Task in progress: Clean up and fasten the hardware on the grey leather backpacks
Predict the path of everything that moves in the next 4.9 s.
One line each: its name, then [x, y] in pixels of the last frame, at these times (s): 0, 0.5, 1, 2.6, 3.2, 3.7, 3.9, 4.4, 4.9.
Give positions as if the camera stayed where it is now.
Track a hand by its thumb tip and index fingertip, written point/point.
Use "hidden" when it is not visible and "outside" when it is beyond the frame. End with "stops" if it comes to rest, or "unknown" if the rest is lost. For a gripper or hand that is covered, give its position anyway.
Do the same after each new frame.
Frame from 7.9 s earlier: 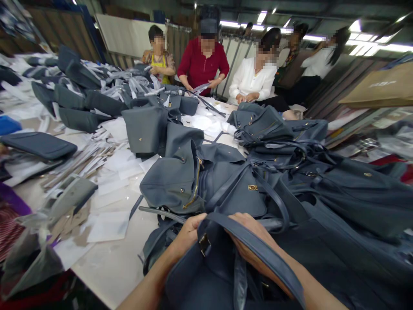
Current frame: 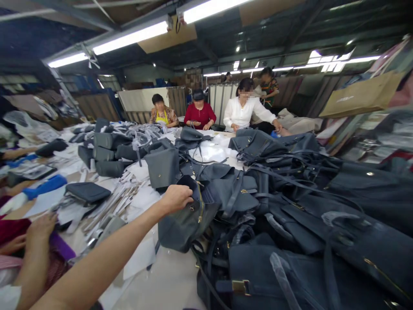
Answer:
grey leather backpack with gold buckle and zipper: [197, 211] [214, 275] [204, 299] [186, 307] [190, 284] [184, 280] [191, 288] [203, 302] [213, 302]
left hand: [192, 200]/[188, 204] [203, 211]/[197, 222] [170, 309]/[180, 289] [143, 283]/[160, 281] [177, 237]/[175, 233] [180, 245]/[189, 242] [189, 260]/[199, 250] [203, 275]/[210, 263] [207, 278]/[217, 264]

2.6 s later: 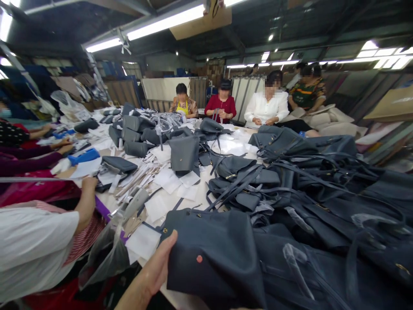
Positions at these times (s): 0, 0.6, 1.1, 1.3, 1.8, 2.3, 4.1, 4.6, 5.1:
grey leather backpack with gold buckle and zipper: [213, 257] [206, 250] [214, 236] [223, 239] [234, 251] [243, 252] [224, 239] [225, 225] [235, 253]
left hand: [179, 232]/[189, 236] [196, 211]/[194, 209] [210, 210]/[216, 210] [222, 220]/[229, 214] [234, 232]/[240, 225] [239, 234]/[247, 227] [272, 263]/[281, 267] unknown

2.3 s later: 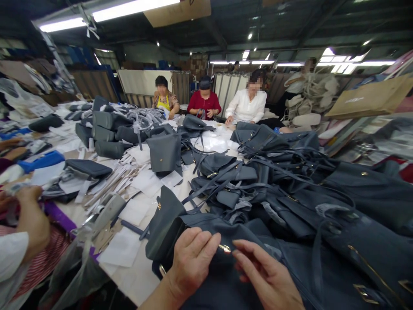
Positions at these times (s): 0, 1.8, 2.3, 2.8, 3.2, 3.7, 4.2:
grey leather backpack with gold buckle and zipper: [216, 267] [198, 253] [196, 241] [209, 270] [205, 270] [198, 269] [198, 268]
left hand: [212, 247]/[221, 237] [246, 275]/[254, 278] unknown

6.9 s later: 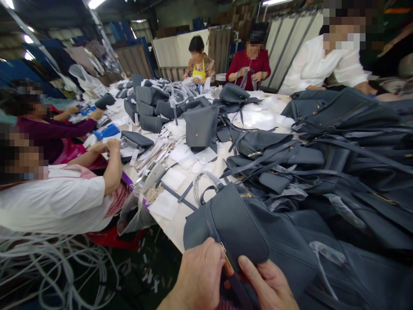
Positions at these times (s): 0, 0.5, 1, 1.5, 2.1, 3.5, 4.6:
grey leather backpack with gold buckle and zipper: [242, 241] [242, 242] [235, 240] [238, 238] [239, 232] [241, 236] [242, 236]
left hand: [217, 258]/[224, 271] [228, 279]/[240, 264] [217, 265]/[202, 251] [222, 266]/[202, 248] [224, 256]/[205, 239] [224, 249]/[207, 240] [230, 255]/[209, 241]

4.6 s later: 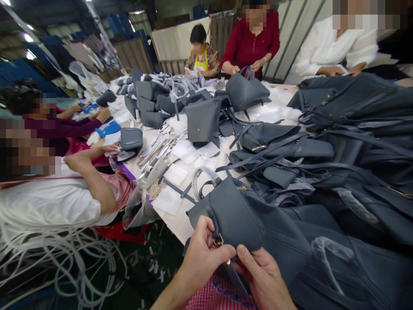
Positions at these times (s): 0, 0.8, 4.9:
left hand: [232, 250]/[211, 236] [230, 254]/[213, 237] outside

